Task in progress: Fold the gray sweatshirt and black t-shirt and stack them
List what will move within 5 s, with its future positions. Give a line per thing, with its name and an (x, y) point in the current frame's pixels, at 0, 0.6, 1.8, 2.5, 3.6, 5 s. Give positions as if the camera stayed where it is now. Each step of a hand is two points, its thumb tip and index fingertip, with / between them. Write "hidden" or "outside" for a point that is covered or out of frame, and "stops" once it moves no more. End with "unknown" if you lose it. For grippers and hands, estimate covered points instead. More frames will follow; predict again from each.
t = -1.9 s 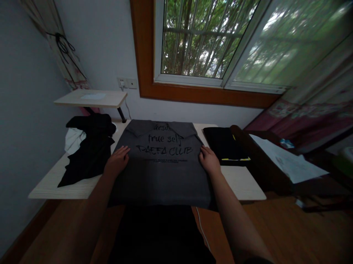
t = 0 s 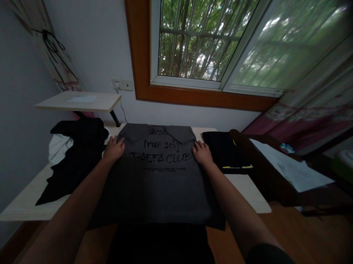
left hand: (123, 145)/(123, 139) (124, 138)/(124, 132) (119, 155)/(123, 147) (119, 165)/(124, 156) stops
right hand: (194, 148)/(195, 143) (192, 142)/(193, 137) (201, 153)/(198, 148) (199, 165)/(197, 156) (195, 161)/(196, 153) (205, 167)/(201, 161)

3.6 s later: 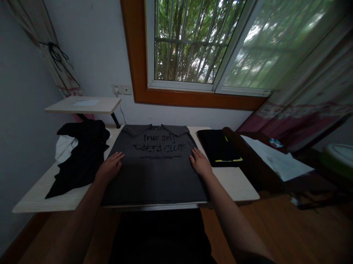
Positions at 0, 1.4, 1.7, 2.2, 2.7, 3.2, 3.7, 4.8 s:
left hand: (120, 162)/(125, 155) (119, 162)/(124, 156) (119, 162)/(123, 156) (119, 162)/(124, 156) (119, 162)/(123, 156) (119, 162)/(124, 156) (117, 161)/(121, 155) (137, 166)/(140, 161)
right hand: (191, 156)/(192, 150) (199, 162)/(196, 156) (201, 161)/(198, 155) (201, 161)/(201, 153) (202, 160)/(203, 153) (202, 160)/(202, 154) (202, 161)/(203, 154) (196, 159)/(191, 156)

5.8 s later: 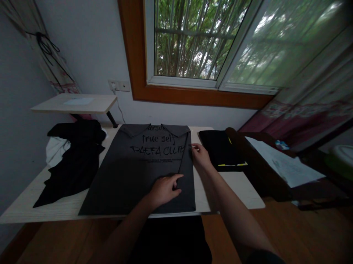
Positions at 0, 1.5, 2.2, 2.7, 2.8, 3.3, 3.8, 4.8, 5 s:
gray printed shirt: (146, 165) (129, 163) (132, 164) (147, 169) (149, 171) (152, 173) (156, 179) stops
left hand: (180, 191)/(183, 176) (97, 190)/(102, 185) (111, 165)/(109, 154) (124, 195)/(131, 185) (125, 203)/(133, 193) (130, 164)/(129, 157) (125, 182)/(134, 176) (145, 162)/(149, 156) (145, 163)/(148, 157)
right hand: (192, 148)/(190, 145) (143, 127)/(142, 126) (153, 161)/(154, 151) (173, 179)/(172, 179) (178, 190)/(178, 190) (175, 170)/(174, 161) (185, 194)/(185, 193) (178, 140)/(178, 136) (176, 135)/(176, 131)

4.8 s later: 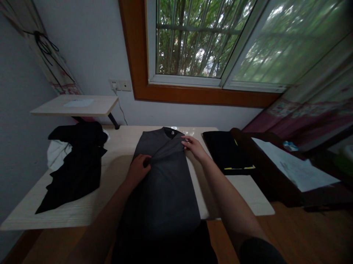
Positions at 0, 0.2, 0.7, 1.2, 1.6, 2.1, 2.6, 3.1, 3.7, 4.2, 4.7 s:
left hand: (148, 165)/(151, 159) (147, 166)/(151, 160) (149, 161)/(148, 160) (148, 163)/(149, 161) (148, 163)/(148, 160) (147, 164)/(147, 158) (145, 163)/(146, 157) (154, 143)/(153, 137) (151, 139)/(151, 132) (148, 134)/(146, 126) (143, 138)/(140, 132)
right hand: (182, 142)/(181, 138) (180, 138)/(180, 133) (170, 136)/(167, 128) (169, 139)/(166, 133) (167, 135)/(165, 129) (157, 131)/(156, 122) (161, 155)/(156, 155) (155, 177)/(150, 172) (142, 193)/(147, 194) (129, 201)/(134, 200) (136, 196)/(132, 192)

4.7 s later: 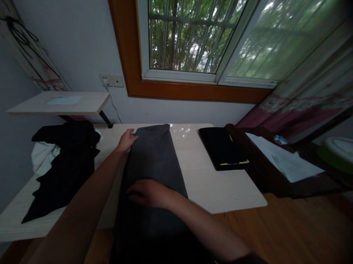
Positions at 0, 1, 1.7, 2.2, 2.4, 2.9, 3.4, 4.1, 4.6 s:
gray printed shirt: (153, 178) (156, 187) stops
left hand: (138, 137)/(134, 130) (136, 174)/(137, 161) (138, 156)/(145, 144) (142, 150)/(141, 146) (141, 148)/(138, 143) (141, 146)/(136, 140) (137, 173)/(131, 175) (130, 176)/(131, 169) (138, 156)/(144, 150)
right hand: (132, 198)/(128, 193) (186, 206)/(183, 203) (172, 147)/(167, 139) (171, 140)/(169, 133) (170, 138)/(169, 132) (173, 138)/(170, 133) (161, 150)/(158, 147) (167, 154)/(165, 148) (170, 158)/(168, 150)

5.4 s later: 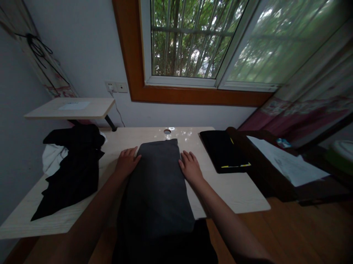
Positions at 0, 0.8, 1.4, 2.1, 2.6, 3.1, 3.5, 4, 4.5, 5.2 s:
gray printed shirt: (157, 188) (157, 184) (158, 170) (159, 173) (158, 170) (159, 172) stops
left hand: (140, 156)/(138, 147) (140, 155)/(133, 142) (144, 134)/(134, 126) (142, 151)/(140, 142) (142, 140)/(139, 134) (143, 156)/(140, 146) (142, 157)/(138, 146) (141, 150)/(138, 140) (140, 170)/(137, 151) (140, 155)/(141, 148)
right hand: (181, 161)/(181, 154) (176, 153)/(177, 155) (175, 133)/(177, 134) (176, 148)/(173, 143) (174, 138)/(173, 133) (177, 154)/(175, 150) (179, 157)/(177, 152) (174, 146)/(173, 142) (181, 183)/(176, 175) (178, 157)/(176, 150)

